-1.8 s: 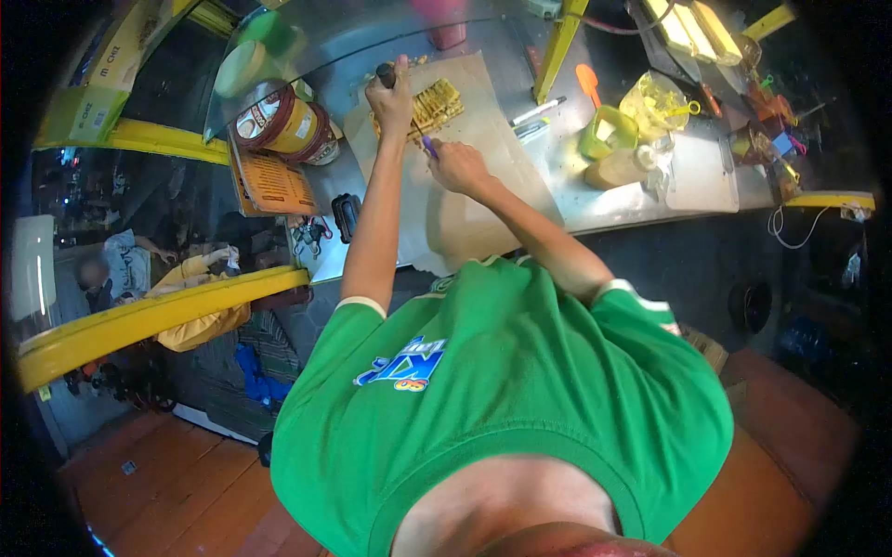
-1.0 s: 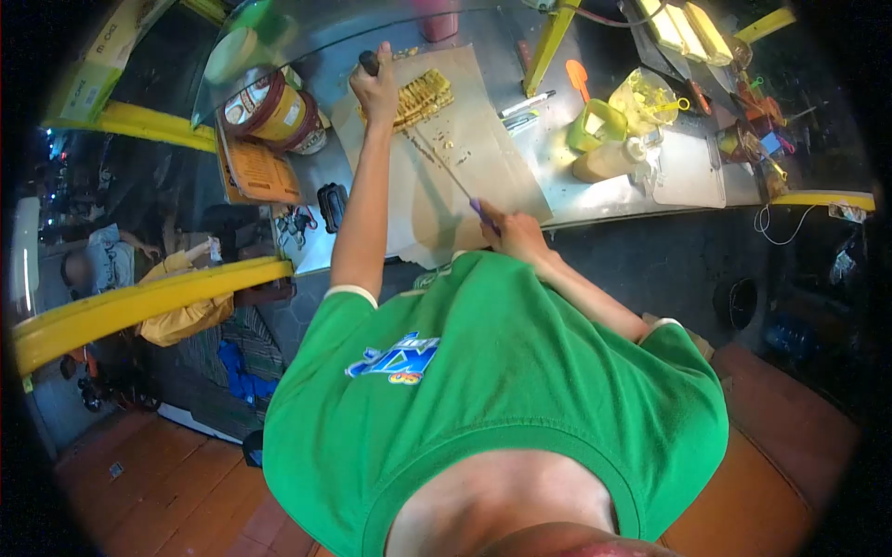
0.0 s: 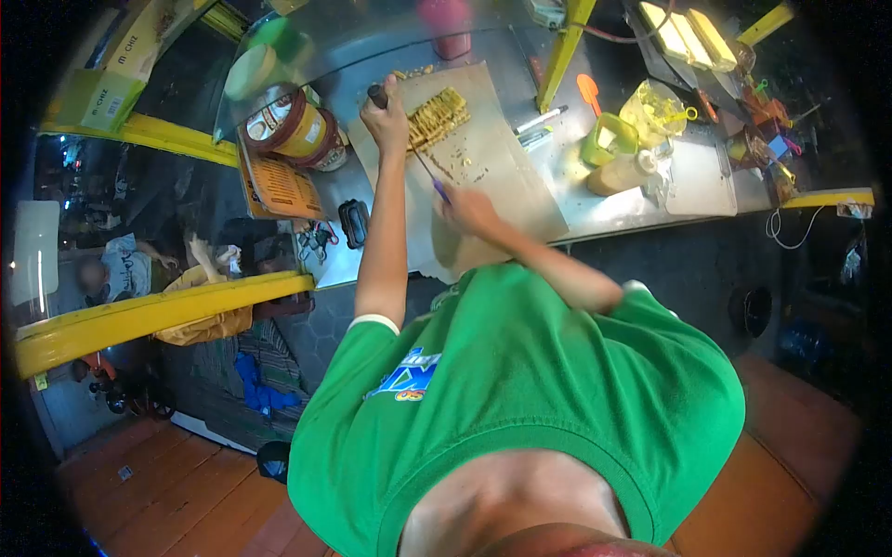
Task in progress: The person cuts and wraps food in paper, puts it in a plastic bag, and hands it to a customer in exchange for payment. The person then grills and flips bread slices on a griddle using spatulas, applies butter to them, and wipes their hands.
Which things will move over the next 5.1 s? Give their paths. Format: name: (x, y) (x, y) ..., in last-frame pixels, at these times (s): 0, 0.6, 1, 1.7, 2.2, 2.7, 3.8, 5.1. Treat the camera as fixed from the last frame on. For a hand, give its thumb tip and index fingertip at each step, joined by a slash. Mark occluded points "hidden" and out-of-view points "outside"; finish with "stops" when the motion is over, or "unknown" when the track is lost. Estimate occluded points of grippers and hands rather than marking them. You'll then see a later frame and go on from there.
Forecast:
purple-handled knife: (433, 178) (455, 192) (536, 198) (566, 151) stops
black-handled utensil: (378, 96) (371, 89) (525, 218) (559, 202) stops
spatula with reddish wooden handle: (701, 97) (701, 97) (701, 97) (701, 97) (710, 97) (713, 38) (710, 30) (717, 99)
spatula with brown wooden handle: hidden hidden hidden (764, 113) (772, 115) (766, 98) (760, 59) hidden
left hand: (391, 78)/(393, 104) (391, 73)/(395, 94) (590, 287)/(603, 249) (695, 236)/(694, 254) (725, 112)/(725, 123) (733, 58)/(715, 60) (730, 50)/(714, 55) (439, 234)/(442, 235)
right hand: (442, 202)/(440, 189) (472, 216)/(464, 207) (552, 225)/(533, 213) (712, 181)/(705, 171) (766, 107)/(760, 105) (759, 88)/(752, 88) (752, 58)/(745, 52) (728, 144)/(711, 137)

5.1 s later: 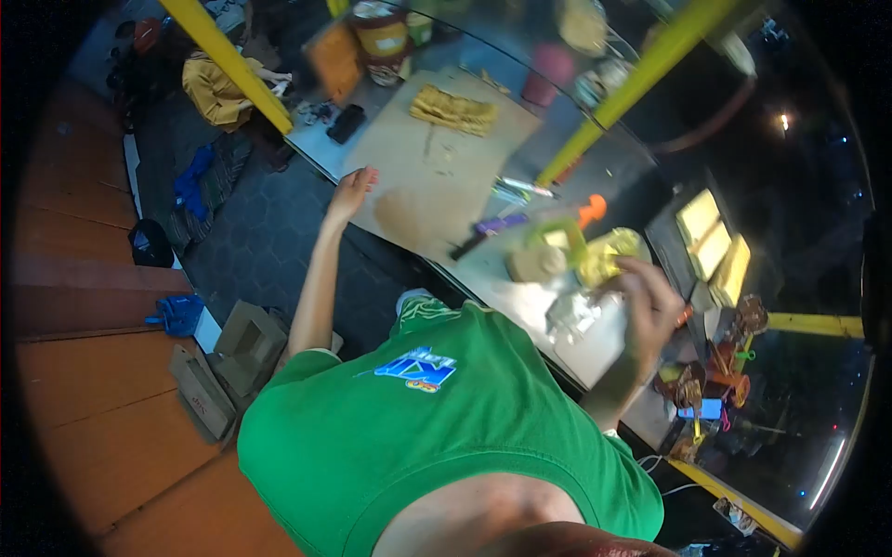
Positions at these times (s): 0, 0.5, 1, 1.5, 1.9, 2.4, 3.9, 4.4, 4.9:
brown wrapping paper: (435, 164) (420, 147) (438, 134) (422, 120) (440, 147) (443, 161) (441, 165) (442, 141) (452, 146)
left hand: (371, 168)/(376, 177) (346, 167)/(340, 161) (375, 155)/(382, 149) (371, 120)/(377, 123) (422, 141)/(433, 100) (406, 170)/(428, 126) (410, 169)/(428, 127) (426, 122)/(427, 117) (490, 132)/(499, 132)
right hand: (627, 275)/(615, 257) (392, 203)/(391, 200) (412, 167)/(412, 160) (416, 91)/(420, 75) (446, 167)/(439, 113) (457, 178)/(447, 126) (457, 180)/(449, 141) (481, 127)/(494, 133) (457, 144)/(480, 145)

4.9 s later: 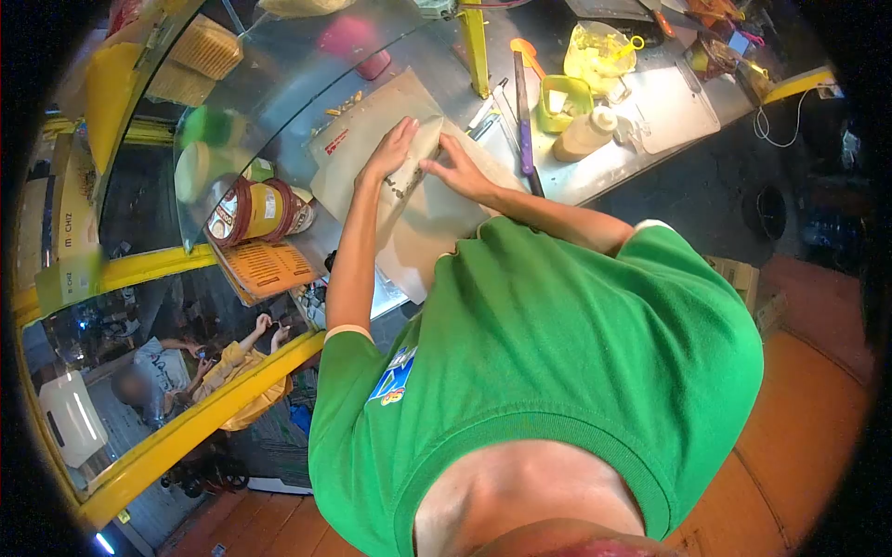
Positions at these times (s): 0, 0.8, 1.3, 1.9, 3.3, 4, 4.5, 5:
brown wrapping paper: (407, 170) (413, 167) (414, 167) (408, 178) (414, 205) (415, 205) (420, 202) (446, 184)
small metal stapler: (482, 125) (482, 125) (469, 117) (446, 133) (480, 125) (469, 121) (443, 144) (515, 114)
left hand: (416, 125)/(413, 116) (426, 121)/(421, 122) (431, 123)/(422, 131) (431, 124)/(425, 132) (409, 141)/(409, 142) (431, 144)/(430, 151) (431, 137)/(415, 131) (588, 112)/(619, 139)
right hand: (423, 164)/(428, 141) (436, 138)/(432, 130) (473, 126)/(468, 109) (442, 145)/(437, 130) (417, 152)/(422, 149) (467, 134)/(467, 119) (436, 161)/(427, 147) (680, 90)/(653, 63)

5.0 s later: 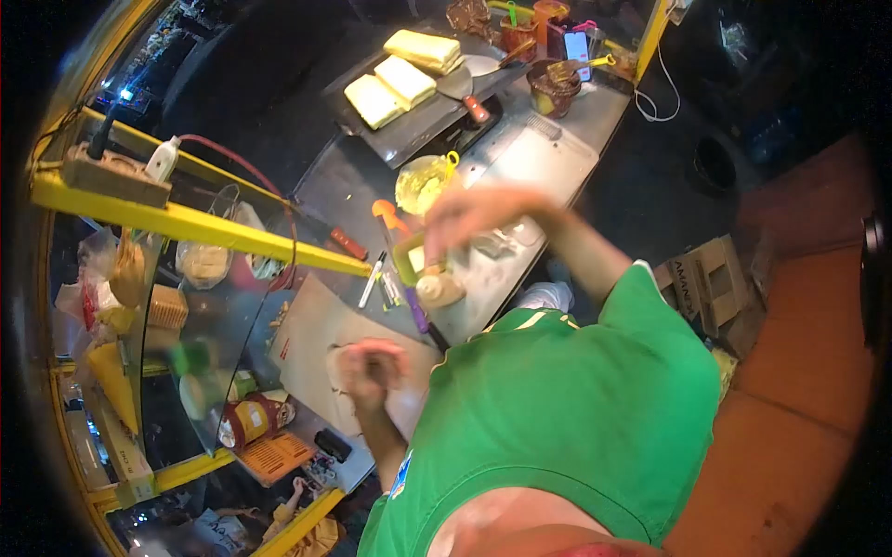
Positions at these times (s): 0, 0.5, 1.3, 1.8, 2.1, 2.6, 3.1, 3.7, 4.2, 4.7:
spatula with reddish wooden handle: (468, 99) (476, 84) (410, 42) (453, 51) (366, 99) (369, 112) (350, 123) (417, 98) (424, 99) (415, 101)
spatula with brown wooden handle: (500, 63) (498, 54) outside (474, 11) (469, 20) (476, 55) (462, 17) (460, 40) (476, 47) (471, 20)
thick stacked bread loaf: (424, 52) (424, 52) (414, 6) (462, 16) (471, 6) (471, 6) (471, 6) (471, 6) (471, 6) (458, 15)
pale buttered bread piece: (372, 100) (372, 100) (372, 100) (372, 100) (372, 100) (372, 100) (372, 100) (416, 96) (422, 92) (403, 82)
pale buttered bread piece: (404, 81) (404, 81) (404, 81) (404, 81) (404, 81) (404, 81) (404, 81) (440, 72) (437, 63) (427, 54)
left hand: (354, 354)/(396, 350) (471, 103)/(484, 108) (410, 60)/(420, 77) (452, 61)/(444, 73) (370, 108)/(375, 131) (367, 121)/(376, 141) (337, 146)/(356, 152) (429, 112)/(426, 134) (435, 105)/(438, 127) (428, 102)/(424, 127)
right hand: (439, 253)/(409, 241) (503, 40)/(503, 47) outside (482, 16)/(476, 14) (476, 23)/(468, 20) (479, 42)/(479, 49) (488, 19)/(478, 17) (461, 36)/(468, 47) (486, 45)/(487, 40) (486, 23)/(486, 19)

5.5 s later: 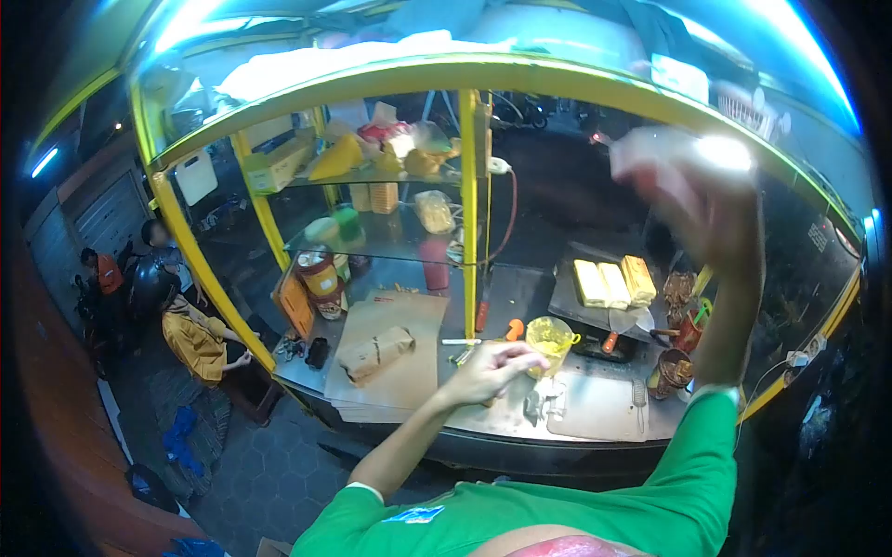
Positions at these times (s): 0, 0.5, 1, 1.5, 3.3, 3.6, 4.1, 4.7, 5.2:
brown wrapping paper: (378, 354) (378, 354) (378, 354) (378, 354) hidden hidden (224, 392) (184, 377) (185, 355)
white plastic bag: (432, 53) (371, 47) (351, 25) (214, 262) (246, 383) (227, 357) (227, 403) (183, 388) (187, 374)
pink banknote: hidden (239, 350) (239, 350) (239, 350) (239, 350) (239, 350) (239, 350) (222, 364) (223, 330)
left hand: (535, 361)/(544, 371) (294, 372)/(316, 364) (236, 155)/(240, 117) (219, 301)/(235, 299) (255, 390)/(260, 379) (222, 385)/(219, 366) (196, 392)/(203, 389) (174, 378)/(178, 383) (164, 356)/(167, 356)
right hand: (638, 166)/(625, 158) (392, 35)/(391, 32) outside (226, 190)/(224, 176) (271, 392)/(265, 395) (251, 362)/(240, 367) (233, 382)/(240, 379) (183, 352)/(186, 357) (181, 326)/(186, 330)

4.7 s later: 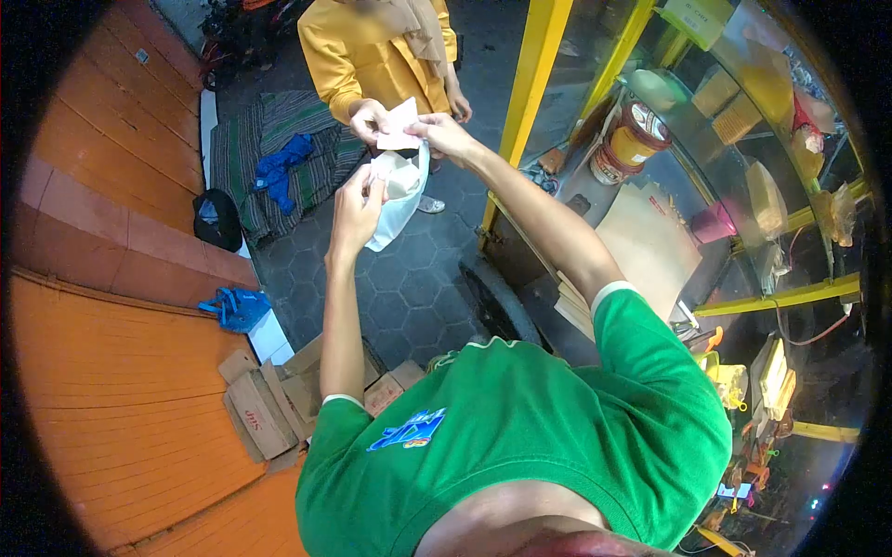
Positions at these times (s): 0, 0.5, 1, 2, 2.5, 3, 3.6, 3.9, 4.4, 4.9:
brown wrapping paper: (397, 175) (419, 148) hidden hidden hidden hidden hidden hidden hidden hidden
white plastic bag: (396, 202) (417, 183) (410, 135) (763, 521) hidden hidden hidden hidden hidden hidden
pink banknote: (400, 125) (426, 91) (426, 71) hidden hidden hidden hidden hidden hidden hidden
blue-green banknote: hidden hidden hidden hidden hidden hidden hidden outside (718, 547) (680, 435)
left hand: (381, 177)/(382, 184) (376, 132)/(378, 132) (379, 103)/(378, 100) (776, 487)/(771, 477) unknown
right hand: (404, 127)/(404, 136) (438, 96)/(438, 103) (443, 79)/(449, 78) unknown

